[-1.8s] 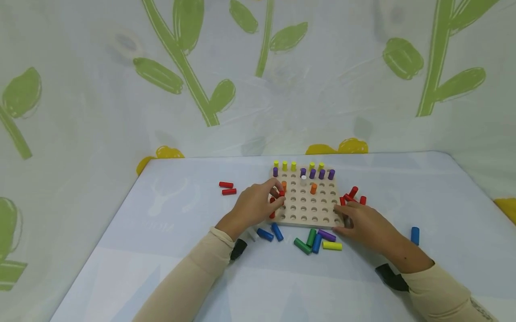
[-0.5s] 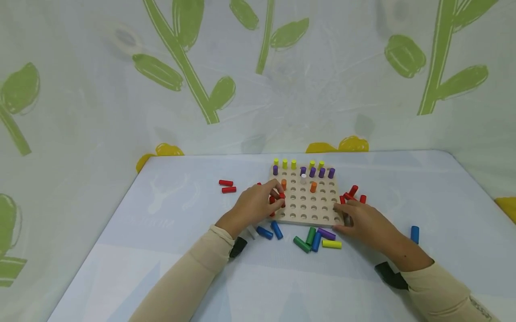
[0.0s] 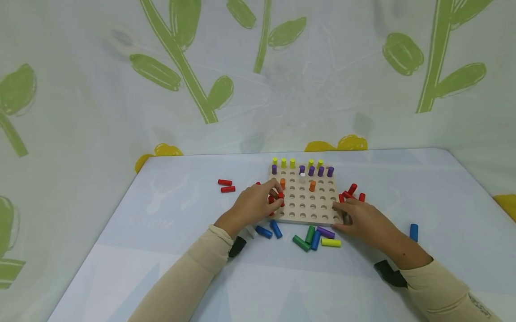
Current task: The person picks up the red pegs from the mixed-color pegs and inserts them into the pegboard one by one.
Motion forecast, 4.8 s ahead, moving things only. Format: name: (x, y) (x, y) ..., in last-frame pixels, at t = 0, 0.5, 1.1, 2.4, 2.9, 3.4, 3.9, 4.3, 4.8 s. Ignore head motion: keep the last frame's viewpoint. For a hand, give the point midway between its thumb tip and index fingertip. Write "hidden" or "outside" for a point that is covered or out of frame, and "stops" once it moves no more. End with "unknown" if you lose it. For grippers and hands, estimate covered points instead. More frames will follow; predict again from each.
left hand: (282, 200) (282, 201) (281, 201) (281, 203) (281, 198) (268, 187) (251, 178) (239, 177) (231, 180)

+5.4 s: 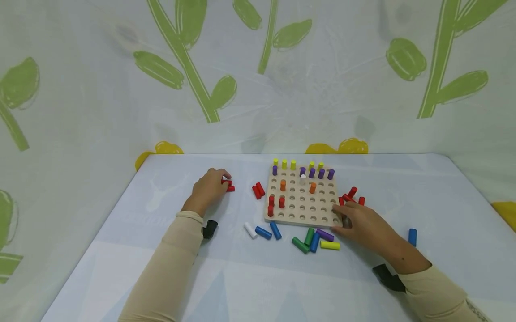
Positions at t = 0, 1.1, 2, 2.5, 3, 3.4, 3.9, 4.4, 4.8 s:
red wooden peg: (227, 182) (229, 181) (229, 180) (228, 179) (231, 172) (244, 168) (270, 177) (277, 189) (279, 194)
left hand: (226, 183) (227, 185) (227, 185) (227, 185) (232, 176) (248, 169) (274, 179) (281, 194) (283, 196)

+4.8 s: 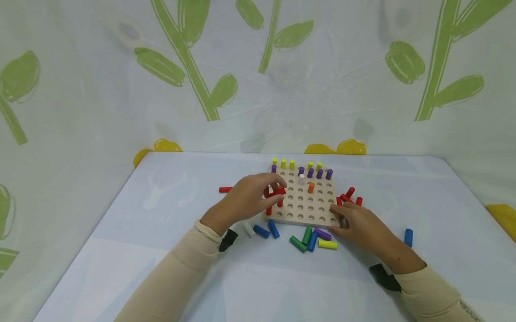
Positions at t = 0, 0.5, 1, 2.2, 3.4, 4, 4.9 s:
red wooden peg: (278, 192) (275, 190) (276, 190) (276, 187) (279, 185) (281, 194) (279, 207)
left hand: (282, 195) (280, 193) (280, 194) (279, 191) (282, 189) (283, 199) (281, 211)

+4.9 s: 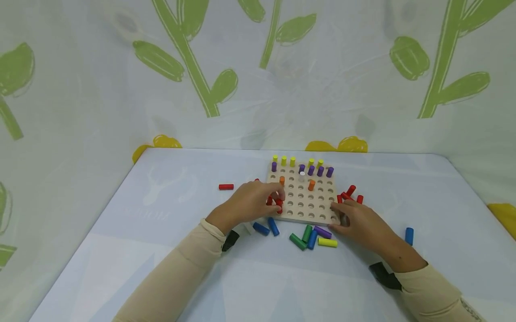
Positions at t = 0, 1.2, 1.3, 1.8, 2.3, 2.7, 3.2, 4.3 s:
left hand: (281, 209) (279, 214) (279, 214) (280, 215) (281, 215) (280, 209) (272, 196) (243, 183)

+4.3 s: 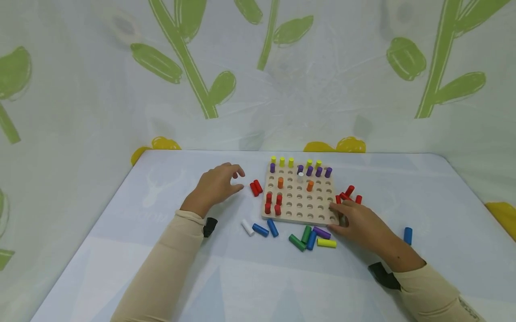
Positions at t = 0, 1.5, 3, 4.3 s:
red wooden peg: hidden (236, 186) (277, 196) (290, 191)
left hand: (241, 184) (237, 188) (281, 201) (291, 194)

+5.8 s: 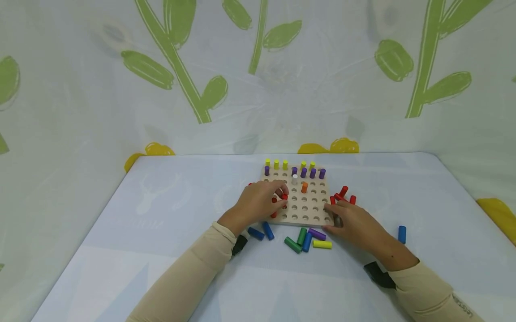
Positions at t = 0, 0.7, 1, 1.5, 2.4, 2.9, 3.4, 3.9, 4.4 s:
left hand: (286, 201) (286, 204) (286, 204) (285, 205) (268, 184) (252, 180) (247, 186) (247, 190) (248, 191)

